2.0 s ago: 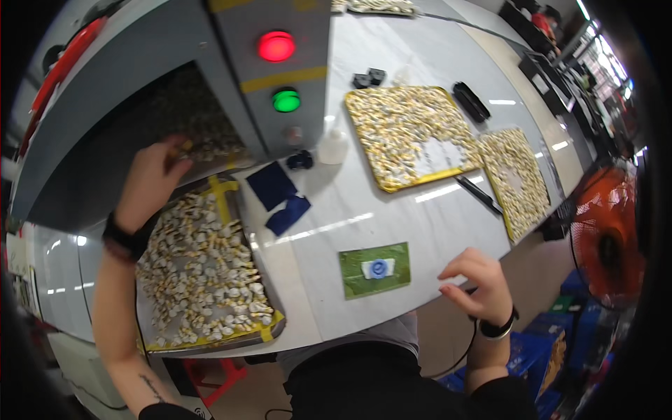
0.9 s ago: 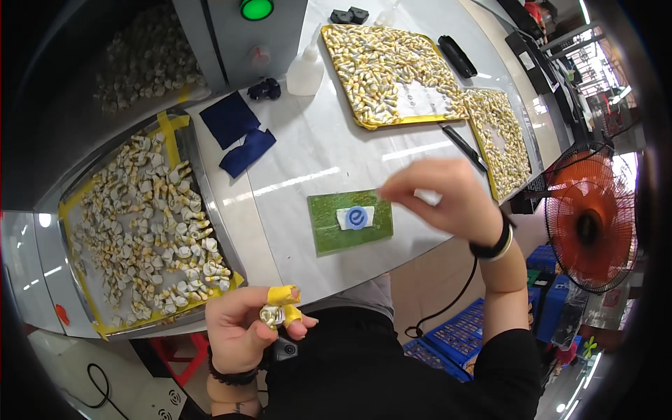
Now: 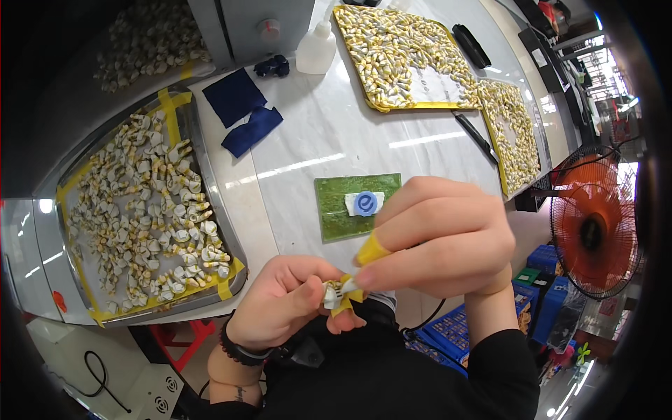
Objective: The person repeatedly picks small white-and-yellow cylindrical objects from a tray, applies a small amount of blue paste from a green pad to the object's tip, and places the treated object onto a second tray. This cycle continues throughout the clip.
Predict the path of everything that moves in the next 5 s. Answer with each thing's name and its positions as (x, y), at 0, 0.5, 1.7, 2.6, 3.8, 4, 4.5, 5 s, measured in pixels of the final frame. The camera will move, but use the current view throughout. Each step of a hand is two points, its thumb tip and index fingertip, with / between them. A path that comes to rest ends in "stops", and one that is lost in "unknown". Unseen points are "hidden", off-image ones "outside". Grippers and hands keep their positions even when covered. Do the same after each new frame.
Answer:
white-and-gold figurine body: (333, 296) (345, 305) (308, 296) (294, 308) (353, 318) (352, 322) (353, 313) (350, 314)
small white-and-yellow figurine limb: (350, 285) hidden (323, 308) (314, 321) (375, 324) (377, 329) (376, 322) (363, 331)
small white-and-yellow figurine limb: hidden hidden hidden hidden (368, 307) (368, 310) (369, 304) (349, 321)
left hand: (307, 281)/(353, 284) (325, 281)/(368, 296) (320, 313)/(302, 272) (305, 334)/(294, 285) (375, 345)/(344, 299) (371, 334)/(353, 304) (379, 321)/(349, 292) (352, 329)/(348, 300)
right hand: (375, 268)/(370, 268) (371, 286)/(366, 270) (530, 128)/(528, 114) (410, 203)/(399, 194) (377, 301)/(383, 296) (376, 305)/(384, 301) (378, 302)/(383, 298) (370, 333)/(372, 311)

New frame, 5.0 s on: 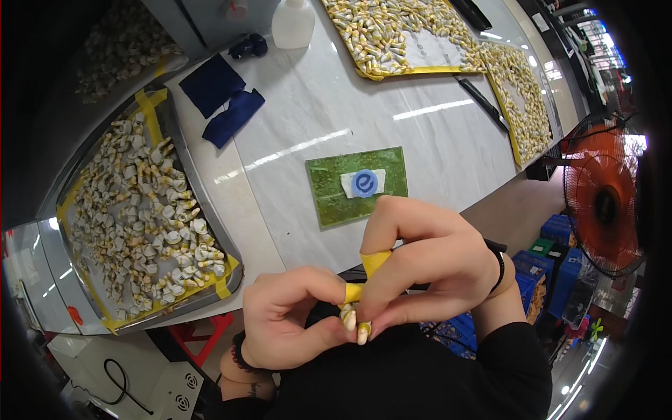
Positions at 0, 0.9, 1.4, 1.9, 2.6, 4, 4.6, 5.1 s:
white-and-gold figurine body: (350, 313) (362, 317) (362, 314) (361, 303) hidden hidden hidden hidden
small white-and-yellow figurine limb: (363, 333) (377, 338) (377, 335) (377, 322) hidden hidden hidden hidden
small white-and-yellow figurine limb: (350, 320) (368, 324) (367, 320) (368, 308) hidden hidden hidden hidden
white-and-gold figurine body: hidden hidden hidden hidden hidden (299, 290) (293, 285) (326, 285)
left hand: (352, 330)/(348, 296) (365, 331)/(363, 308) (366, 328)/(363, 307) (362, 317)/(363, 297) (87, 108)/(81, 92) (285, 306)/(299, 254) (267, 303)/(310, 256) (307, 293)/(337, 264)
right hand: (371, 336)/(371, 313) (378, 340)/(382, 319) (377, 341)/(379, 318) (375, 326)/(376, 309) (446, 255)/(456, 247) (406, 192)/(389, 184) (404, 190)/(390, 181) (394, 247)/(381, 237)

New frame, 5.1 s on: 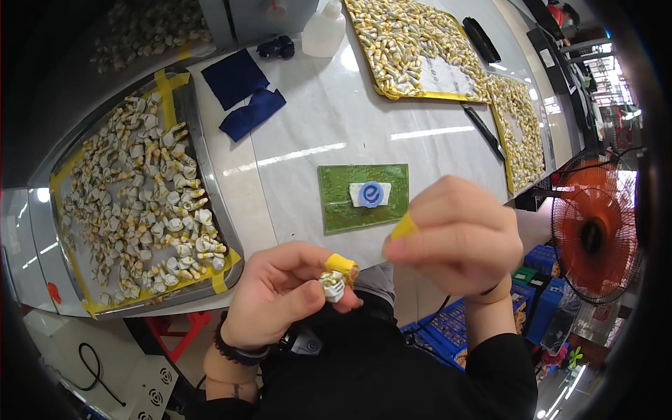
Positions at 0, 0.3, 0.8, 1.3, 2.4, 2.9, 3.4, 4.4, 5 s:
white-and-gold figurine body: (333, 286) (345, 304) (360, 305) (363, 305) (304, 315) (312, 324) (327, 307) (372, 333) (356, 308)
small white-and-yellow figurine limb: hidden hidden hidden (380, 316) (316, 329) (333, 336) (357, 316) (391, 342) (367, 328)
small white-and-yellow figurine limb: hidden hidden hidden hidden hidden hidden (395, 225) (385, 324) (344, 323)
left hand: (316, 290)/(342, 266) (331, 295)/(347, 297) (350, 299)/(363, 295) (368, 327)/(357, 290) (312, 336)/(301, 290) (324, 345)/(303, 293) (357, 339)/(311, 287) (379, 345)/(359, 323) (373, 326)/(363, 284)
right hand: (401, 253)/(393, 241) (378, 290)/(376, 272) (386, 292)/(383, 280) (402, 308)/(401, 302) (528, 122)/(525, 116) (403, 205)/(386, 197) (406, 228)/(410, 221) (397, 325)/(398, 321) (400, 318)/(410, 294)

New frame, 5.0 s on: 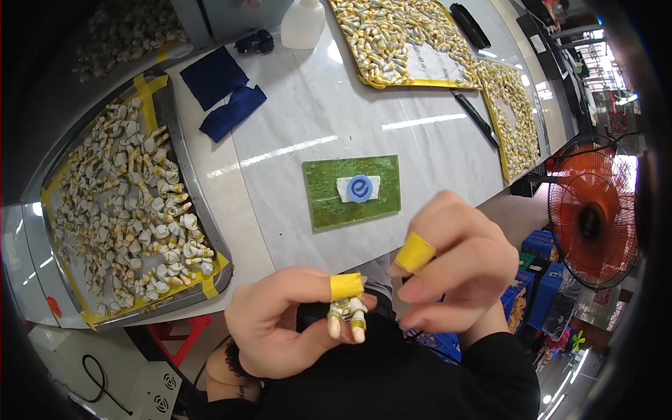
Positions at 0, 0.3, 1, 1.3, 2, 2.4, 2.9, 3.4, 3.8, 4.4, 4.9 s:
white-and-gold figurine body: (345, 310) (357, 317) (372, 326) (378, 330) hidden hidden hidden hidden hidden hidden hidden
small white-and-yellow figurine limb: (358, 330) (369, 337) (388, 341) (396, 345) hidden hidden hidden hidden hidden hidden hidden
small white-and-yellow figurine limb: (334, 325) (351, 326) (376, 329) (390, 332) hidden hidden hidden hidden hidden hidden hidden
white-and-gold figurine body: hidden hidden hidden hidden hidden hidden hidden (320, 317) (314, 299) (325, 299) (347, 317)
small white-and-yellow figurine limb: hidden hidden hidden hidden hidden hidden hidden hidden hidden (366, 285) (341, 295)
left hand: (364, 328)/(351, 285) (362, 330)/(356, 304) (374, 340)/(372, 320) (382, 349)/(376, 322) (129, 237)/(112, 204) (90, 78)/(82, 61) (308, 390)/(306, 367) (324, 339)/(335, 283) (318, 318)/(327, 273) (308, 308)/(337, 281) (324, 304)/(359, 307)
right hand: (392, 319)/(400, 295) (372, 341)/(379, 315) (391, 354)/(396, 323) (391, 344)/(394, 323) (423, 266)/(440, 241) (457, 240)/(472, 228) (462, 68)/(463, 62) (446, 60)/(446, 56) (392, 197)/(382, 188) (383, 266)/(383, 258) (367, 296)/(357, 293)

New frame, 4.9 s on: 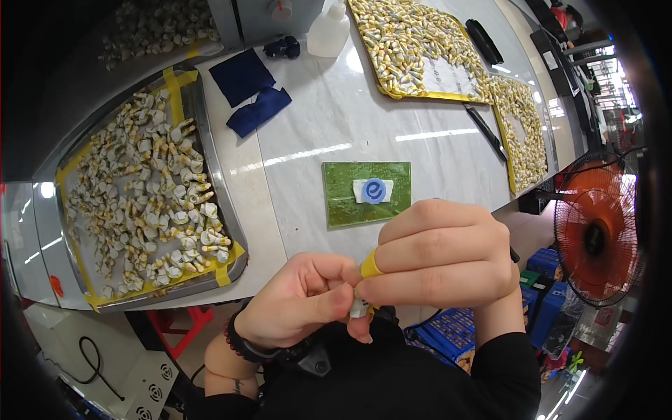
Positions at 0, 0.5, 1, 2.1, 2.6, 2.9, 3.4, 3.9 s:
white-and-gold figurine body: (358, 307) (320, 282) (317, 288) (336, 301) (363, 310) (364, 312) (360, 294) (365, 300)
small white-and-yellow figurine limb: (354, 284) (333, 292) (328, 299) (361, 309) (387, 318) (386, 321) (370, 311) (380, 318)
small white-and-yellow figurine limb: hidden hidden hidden hidden (381, 296) (379, 299) (351, 311) (369, 303)
left hand: (339, 292)/(369, 299) (327, 296)/(323, 261) (319, 308)/(318, 266) (359, 314)/(332, 278) (379, 320)/(364, 294) (375, 321)/(365, 291) (376, 306)/(364, 264) (371, 318)/(379, 296)
right hand: (378, 286)/(370, 280) (466, 185)/(472, 160) (516, 121)/(516, 117) (397, 226)/(395, 216) (388, 294)/(397, 289) (385, 297)/(399, 290) (392, 298)/(398, 283) (375, 327)/(385, 300)

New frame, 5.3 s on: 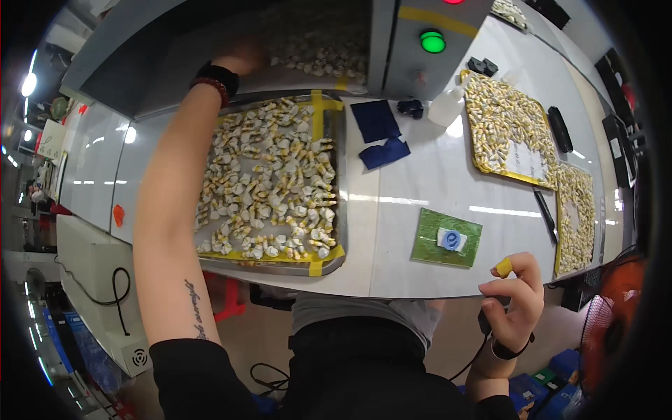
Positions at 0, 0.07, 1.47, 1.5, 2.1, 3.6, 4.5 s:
white-and-gold figurine body: hidden hidden (394, 290) (396, 288) (403, 286) (431, 298) (400, 300)
small white-and-yellow figurine limb: hidden hidden (464, 241) (464, 242) (453, 247) (443, 302) (404, 311)
left hand: (258, 59)/(256, 44) (253, 57)/(253, 42) (389, 277)/(401, 283) (389, 277)/(402, 283) (392, 283)/(418, 280) (431, 314)/(446, 283) (402, 315)/(405, 286)
right hand: (479, 304)/(486, 287) (488, 303)/(494, 287) (480, 247)/(475, 239) (479, 248)/(474, 241) (468, 257)/(465, 247) (455, 307)/(456, 297) (576, 215)/(579, 210)

